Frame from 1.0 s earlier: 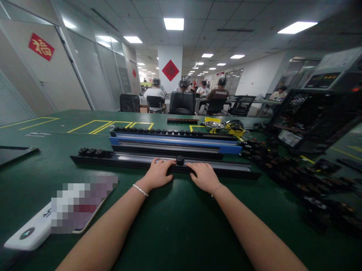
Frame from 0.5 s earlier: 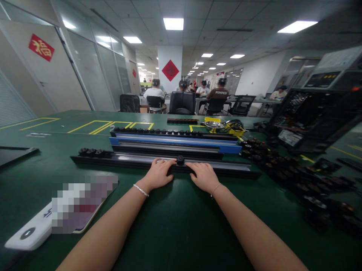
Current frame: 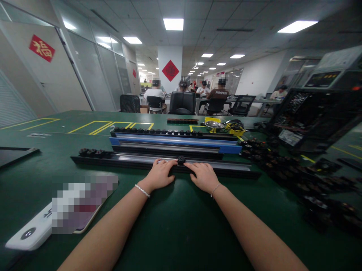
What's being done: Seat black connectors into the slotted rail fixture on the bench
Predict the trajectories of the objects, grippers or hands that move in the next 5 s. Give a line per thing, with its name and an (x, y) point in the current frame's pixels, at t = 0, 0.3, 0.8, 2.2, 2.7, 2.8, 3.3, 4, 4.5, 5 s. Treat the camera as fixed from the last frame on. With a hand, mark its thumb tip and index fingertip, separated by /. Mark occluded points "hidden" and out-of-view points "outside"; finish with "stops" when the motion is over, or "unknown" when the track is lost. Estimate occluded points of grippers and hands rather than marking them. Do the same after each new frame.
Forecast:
small black connector: (181, 160) (181, 160) (182, 161) (186, 161) (188, 161) (188, 161) (189, 161) (191, 162) (192, 162) (194, 162)
right hand: (191, 174)/(185, 165) (191, 174)/(185, 165) (192, 173)/(186, 165) (195, 172)/(188, 165) (197, 171)/(191, 165) (198, 171)/(191, 165) (199, 171)/(192, 166) (199, 171)/(193, 166) (200, 171)/(195, 166) (202, 170)/(197, 166)

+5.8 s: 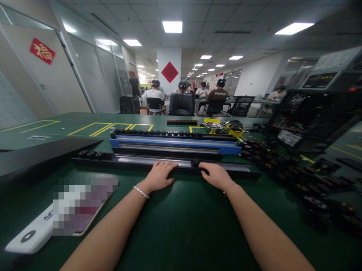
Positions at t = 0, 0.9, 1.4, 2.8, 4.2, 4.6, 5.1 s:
small black connector: (196, 163) (200, 163) (202, 164) (209, 163) (212, 163) stops
right hand: (203, 171)/(198, 168) (205, 171)/(203, 170) (206, 170)/(205, 170) (205, 163)/(207, 162) (209, 163)/(211, 163) stops

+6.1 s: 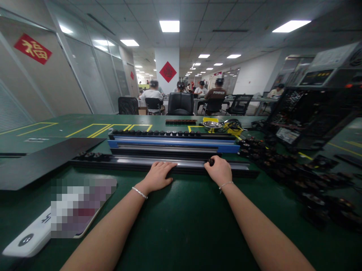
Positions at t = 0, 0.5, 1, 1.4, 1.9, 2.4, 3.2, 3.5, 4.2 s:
small black connector: (212, 162) (212, 162) (214, 162) (214, 162) (215, 162) (218, 162) (222, 161) (224, 161) (225, 162)
right hand: (208, 162)/(210, 161) (209, 163)/(210, 162) (210, 163)/(212, 162) (210, 162)/(213, 160) (213, 162)/(215, 159) (215, 163)/(217, 158) (219, 163)/(221, 160) (221, 163)/(223, 160) (222, 163)/(223, 162)

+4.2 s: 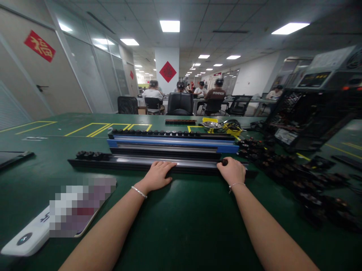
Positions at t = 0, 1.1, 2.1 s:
small black connector: (225, 162) (229, 162) (232, 162)
right hand: (221, 163)/(222, 162) (226, 163)/(228, 160) (228, 164)/(230, 159)

